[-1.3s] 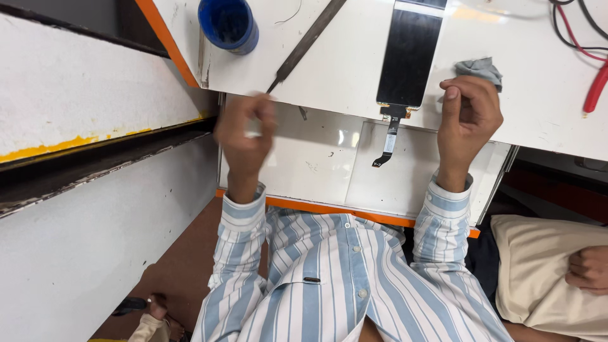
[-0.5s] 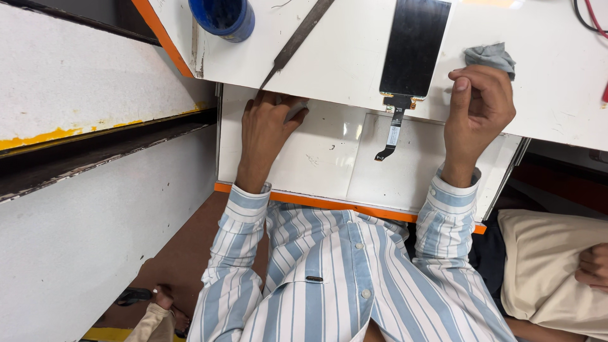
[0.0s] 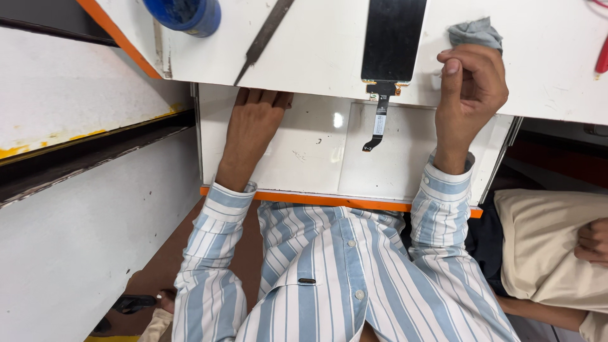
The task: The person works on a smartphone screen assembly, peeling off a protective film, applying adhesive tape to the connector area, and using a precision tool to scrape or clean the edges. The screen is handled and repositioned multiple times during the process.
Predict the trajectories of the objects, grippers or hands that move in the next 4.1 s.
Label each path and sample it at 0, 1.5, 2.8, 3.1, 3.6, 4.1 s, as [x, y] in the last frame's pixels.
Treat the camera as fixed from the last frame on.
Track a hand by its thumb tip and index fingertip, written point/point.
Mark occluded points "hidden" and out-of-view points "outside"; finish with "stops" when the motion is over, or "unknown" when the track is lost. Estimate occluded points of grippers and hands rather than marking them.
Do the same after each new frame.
blue plastic jar: [184, 12] [184, 12] [184, 12] [184, 12] [278, 58] [333, 84]
small scalpel blade: hidden [290, 115] [346, 159] [356, 139] [354, 138] hidden
left hand: [279, 108]/[283, 91] [280, 120]/[283, 110] [343, 167]/[344, 156] [226, 44]/[106, 33] [307, 86]/[234, 46] [362, 117]/[297, 110]
right hand: [451, 55]/[442, 58] [416, 116]/[408, 110] [346, 164]/[352, 156] [356, 143]/[365, 141] [354, 138]/[371, 139] [339, 129]/[357, 129]

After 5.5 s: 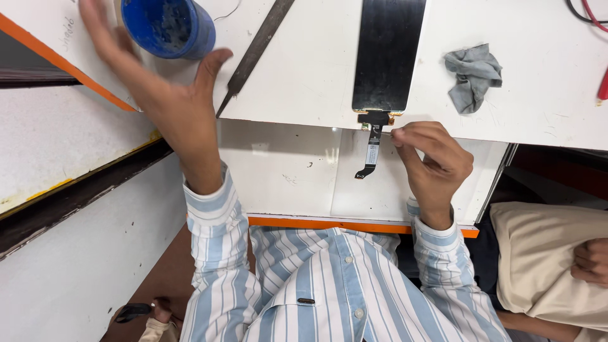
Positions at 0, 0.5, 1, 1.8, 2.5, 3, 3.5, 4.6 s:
small scalpel blade: [387, 133] [377, 131] [374, 131] [370, 129] [373, 132] [371, 132] [376, 135] [369, 134]
left hand: [226, 55]/[100, 32] [351, 141]/[360, 124] [357, 142]/[357, 125] [356, 137]/[356, 123] [357, 135]/[355, 123] unknown
right hand: [394, 139]/[398, 131] [381, 140]/[386, 134] [378, 139]/[383, 133] [378, 139]/[378, 131] [377, 140]/[382, 137] [376, 142]/[381, 134] [386, 140]/[391, 134] [369, 143]/[379, 134]

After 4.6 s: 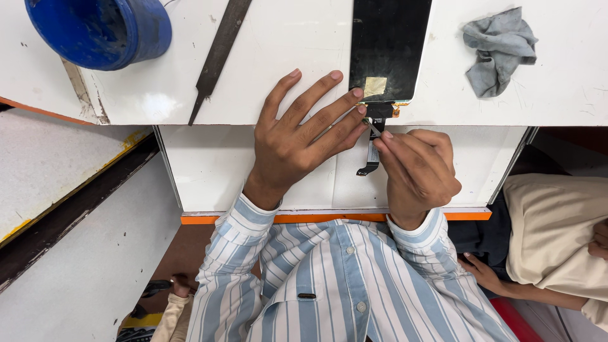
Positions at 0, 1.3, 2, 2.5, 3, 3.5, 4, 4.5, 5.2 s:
right hand: [374, 140]/[387, 133] [383, 143]/[393, 138] [373, 144]/[382, 140] [371, 148]/[375, 147] [390, 141]/[396, 133] [384, 139]/[389, 128] [386, 140]/[391, 132] [385, 144]/[390, 133] [386, 142]/[393, 136]

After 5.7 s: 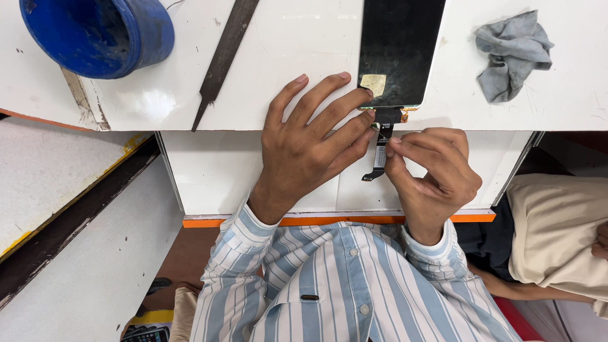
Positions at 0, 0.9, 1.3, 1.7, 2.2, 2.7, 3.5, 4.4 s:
right hand: [388, 149]/[396, 142] [388, 147]/[399, 140] [392, 146]/[399, 139] [392, 144]/[400, 139] [389, 144]/[396, 136] [394, 144]/[400, 140] [396, 137]/[399, 117] [397, 136]/[395, 122]

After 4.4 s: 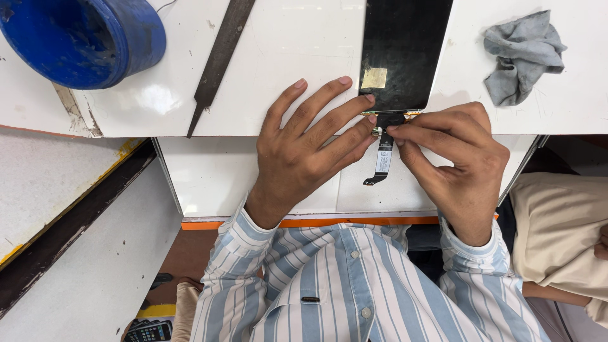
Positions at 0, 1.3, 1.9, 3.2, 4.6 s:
smartphone screen with flex cable: [404, 50] [403, 52] [414, 54] [405, 61] [405, 63]
small scalpel blade: [384, 131] [382, 138] [448, 110] [450, 133] [450, 133]
left hand: [372, 142]/[368, 132] [372, 141]/[367, 131] [371, 153]/[371, 134] [355, 152]/[361, 140] [352, 151]/[362, 141]
right hand: [400, 141]/[398, 128] [395, 158]/[394, 143] [457, 130]/[456, 117] [411, 142]/[423, 136] [370, 135]/[394, 124]

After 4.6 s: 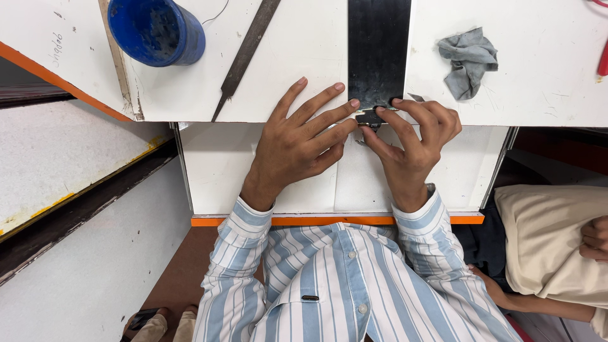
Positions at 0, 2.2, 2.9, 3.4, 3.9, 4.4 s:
flat metal file: [251, 46] [251, 46] [251, 46] [251, 43] [302, 51] [307, 55]
smartphone screen with flex cable: [378, 51] [378, 31] stops
grey soldering iron: hidden hidden [490, 58] [495, 62] [460, 83] [421, 95]
left hand: [347, 139]/[354, 128] [338, 113]/[355, 99] [332, 115]/[346, 98] [228, 106]/[205, 93] [273, 132]/[260, 117] [288, 138]/[281, 127]
right hand: [361, 128]/[379, 114] outside [466, 65]/[465, 63] [472, 70]/[472, 69] [428, 81]/[442, 66] [378, 89]/[385, 68]

